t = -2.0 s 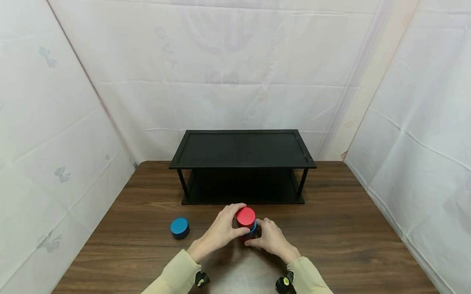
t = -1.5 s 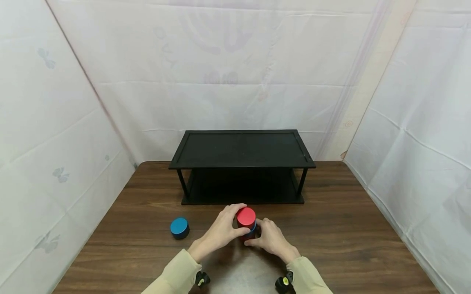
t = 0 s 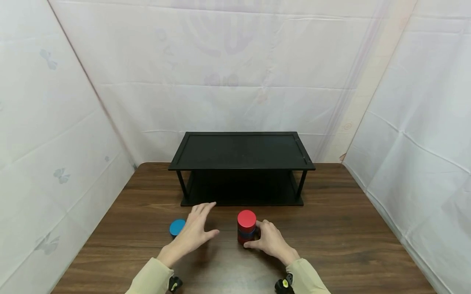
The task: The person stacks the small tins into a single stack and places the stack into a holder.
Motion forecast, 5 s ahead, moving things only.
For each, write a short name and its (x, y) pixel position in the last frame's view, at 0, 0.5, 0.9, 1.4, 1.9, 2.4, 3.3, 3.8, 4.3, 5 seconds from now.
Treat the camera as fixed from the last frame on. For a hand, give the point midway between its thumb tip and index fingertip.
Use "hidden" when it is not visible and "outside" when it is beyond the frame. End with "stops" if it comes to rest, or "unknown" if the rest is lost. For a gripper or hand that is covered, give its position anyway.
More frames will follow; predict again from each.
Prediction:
blue tin: (177, 229) (177, 229) (177, 229) (180, 229) (180, 229) (184, 227) (195, 221) (200, 219) (204, 217) (208, 215)
left hand: (211, 218) (184, 216) (178, 220) (176, 226) (175, 230) (179, 226) (191, 220) (197, 218) (201, 217) (204, 215)

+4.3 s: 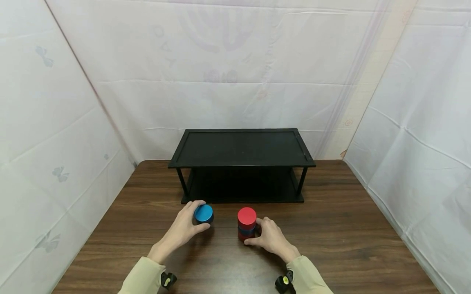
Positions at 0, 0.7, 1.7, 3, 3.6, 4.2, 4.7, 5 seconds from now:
blue tin: (204, 216) (207, 214) (214, 211) (225, 208) (232, 207) (239, 209) (245, 210) (246, 212)
left hand: (202, 214) (204, 213) (211, 211) (223, 208) (231, 207) (238, 208) (242, 210) (243, 211)

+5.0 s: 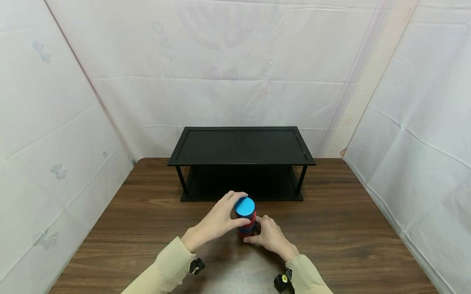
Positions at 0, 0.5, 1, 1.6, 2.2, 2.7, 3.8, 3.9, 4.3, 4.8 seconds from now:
blue tin: (246, 210) (247, 211) (247, 210) (247, 210) (247, 210) (247, 210) (246, 207) (246, 206) (246, 202) (245, 197)
red tin: (249, 221) (249, 221) (249, 221) (249, 221) (249, 221) (249, 221) (242, 219) (242, 219) (242, 214) (240, 208)
blue tin: (247, 229) (247, 229) (247, 229) (247, 229) (247, 229) (247, 229) (246, 227) (246, 227) (245, 223) (244, 217)
red tin: (245, 235) (245, 235) (245, 235) (245, 235) (245, 235) (245, 235) (245, 233) (245, 233) (245, 229) (244, 224)
left hand: (243, 209) (245, 210) (245, 210) (242, 210) (235, 223) (239, 229) (240, 226) (240, 226) (239, 222) (237, 217)
right hand: (240, 230) (240, 231) (240, 230) (240, 232) (238, 229) (239, 229) (238, 227) (238, 226) (238, 223) (237, 219)

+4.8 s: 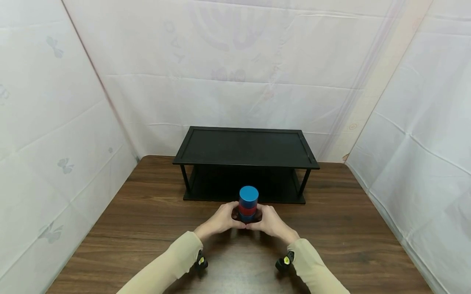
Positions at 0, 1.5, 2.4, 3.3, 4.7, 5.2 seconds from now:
blue tin: (249, 198) (249, 174) (249, 162) (250, 151) (253, 131) (254, 127)
red tin: (248, 210) (247, 186) (247, 176) (249, 165) (251, 147) (252, 142)
blue tin: (247, 218) (247, 196) (247, 186) (248, 176) (250, 159) (251, 154)
red tin: (247, 225) (246, 203) (247, 194) (247, 185) (249, 169) (250, 165)
left hand: (240, 218) (239, 196) (239, 187) (240, 178) (242, 162) (243, 157)
right hand: (240, 219) (239, 198) (240, 189) (242, 179) (244, 163) (245, 158)

